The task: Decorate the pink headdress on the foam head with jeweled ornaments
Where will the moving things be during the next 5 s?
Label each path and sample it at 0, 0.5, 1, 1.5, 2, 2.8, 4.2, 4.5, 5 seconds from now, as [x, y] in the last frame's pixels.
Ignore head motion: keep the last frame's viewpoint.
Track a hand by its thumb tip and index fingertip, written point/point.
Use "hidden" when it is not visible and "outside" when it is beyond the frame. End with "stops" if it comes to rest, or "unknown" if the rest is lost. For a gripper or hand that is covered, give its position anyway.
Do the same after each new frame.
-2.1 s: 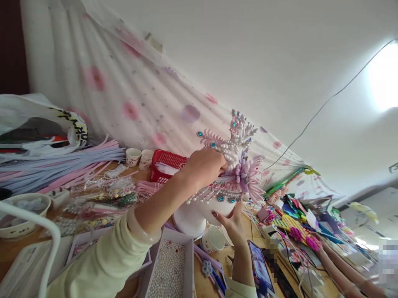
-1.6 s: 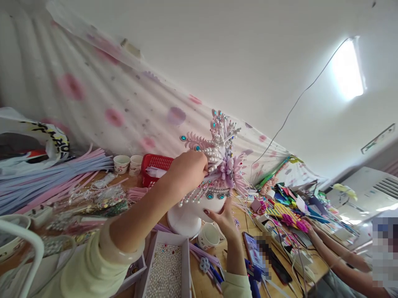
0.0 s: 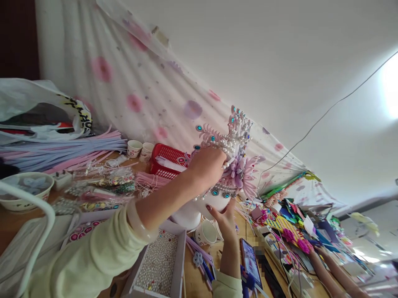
left hand: [215, 165]/[220, 169] [221, 159]/[221, 158] [223, 163]/[222, 163] [213, 170]/[216, 178] [214, 200]/[221, 178] [216, 189]/[221, 175] unknown

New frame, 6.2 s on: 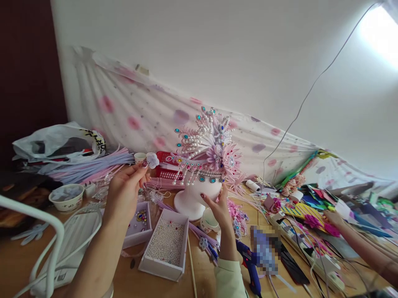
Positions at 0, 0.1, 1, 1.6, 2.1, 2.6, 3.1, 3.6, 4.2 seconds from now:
small lavender flower ornament: [152, 160] [152, 162] [201, 217] [192, 214] [186, 228] [209, 219] [202, 230] [202, 230] [192, 223]
left hand: [150, 167]/[144, 175] [150, 169]/[145, 176] [173, 161]/[173, 163] [156, 192]/[153, 196] [183, 231]/[184, 244] [192, 187]/[191, 188] [201, 174]/[198, 176] [197, 175]/[195, 175] [164, 204]/[162, 198]
right hand: [203, 193]/[218, 179] [204, 193]/[218, 180] [200, 216]/[196, 219] [192, 212]/[187, 212] [189, 222]/[182, 224] [213, 214]/[207, 215] [207, 223]/[198, 226] [207, 224]/[197, 226] [194, 218]/[190, 216]

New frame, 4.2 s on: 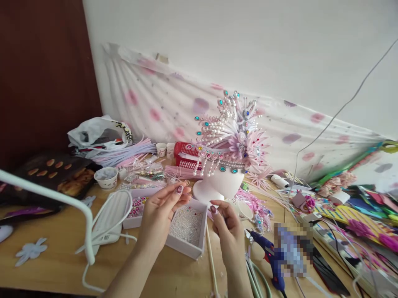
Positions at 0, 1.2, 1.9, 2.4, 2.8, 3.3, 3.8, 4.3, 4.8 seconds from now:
small lavender flower ornament: [212, 211] [180, 209] [196, 236] [202, 238] [202, 239] [203, 238] [203, 238] [202, 244] [202, 250]
left hand: [186, 189]/[184, 184] [182, 207]/[187, 194] [202, 235]/[197, 236] [203, 229]/[198, 239] [203, 233]/[197, 241] [206, 233]/[199, 241] [206, 238]/[199, 246] [203, 239]/[196, 249] [204, 246]/[194, 252]
right hand: [215, 206]/[210, 204] [188, 210]/[183, 206] [192, 235]/[200, 242] [204, 232]/[201, 246] [204, 235]/[202, 249] [206, 233]/[207, 250] [203, 234]/[205, 251] [202, 238]/[201, 254] [203, 247]/[204, 262]

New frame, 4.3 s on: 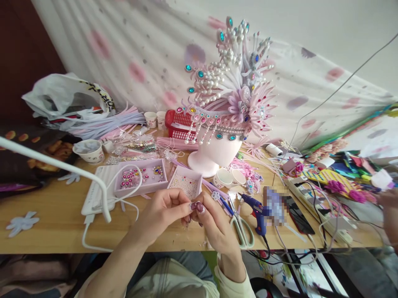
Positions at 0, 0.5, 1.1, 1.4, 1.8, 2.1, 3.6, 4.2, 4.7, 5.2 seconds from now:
small lavender flower ornament: [195, 210] [194, 216] [195, 217] [198, 217] [200, 218] [201, 218] hidden [199, 207] [211, 179] [191, 129]
left hand: [196, 206]/[189, 214] [197, 212]/[187, 218] [197, 214]/[188, 217] [199, 215]/[191, 218] [202, 218]/[191, 219] [205, 220]/[193, 221] [201, 192]/[209, 189] [193, 203]/[202, 202] [201, 179]/[207, 180] [183, 125]/[187, 124]
right hand: [195, 205]/[194, 218] [195, 213]/[197, 225] [194, 216]/[199, 224] [197, 217]/[202, 226] [200, 218]/[204, 227] [203, 217]/[206, 225] unknown

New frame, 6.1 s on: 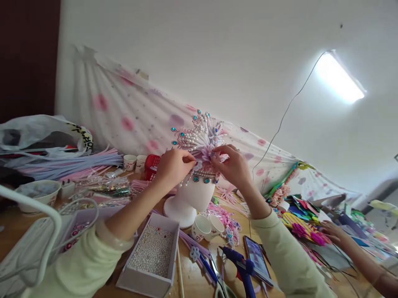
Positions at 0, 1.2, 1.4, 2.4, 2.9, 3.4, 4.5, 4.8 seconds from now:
small lavender flower ornament: hidden hidden hidden hidden [207, 291] [210, 285] [202, 280] [204, 276]
blue hot glue gun: [241, 265] [241, 265] [241, 265] [241, 265] [258, 267] outside [258, 272] [247, 268]
left hand: [194, 162]/[196, 163] [203, 158]/[202, 163] [200, 162]/[201, 160] unknown

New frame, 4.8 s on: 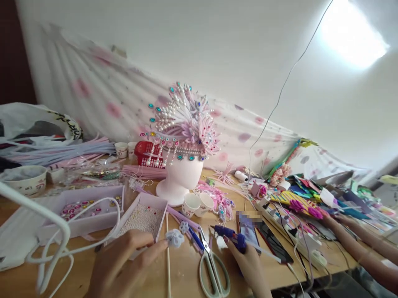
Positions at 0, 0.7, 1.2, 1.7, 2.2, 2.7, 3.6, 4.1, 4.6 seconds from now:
small lavender flower ornament: [175, 238] [155, 242] [143, 256] [163, 244] [161, 159] [128, 141] [139, 144] [178, 139] [186, 136]
left hand: [148, 251]/[167, 243] [129, 249]/[140, 249] [119, 264]/[128, 266] [145, 248]/[154, 248] [148, 160]/[151, 162] [120, 140]/[122, 142] [132, 142]/[138, 148] [173, 138]/[173, 142] [181, 139]/[179, 140]
right hand: [226, 237]/[226, 245] [229, 244]/[229, 245] [222, 238]/[224, 240] [228, 245]/[229, 243] [243, 186]/[240, 179] [166, 144]/[169, 134] [178, 145]/[166, 141] [190, 139]/[187, 136] [204, 138]/[201, 137]

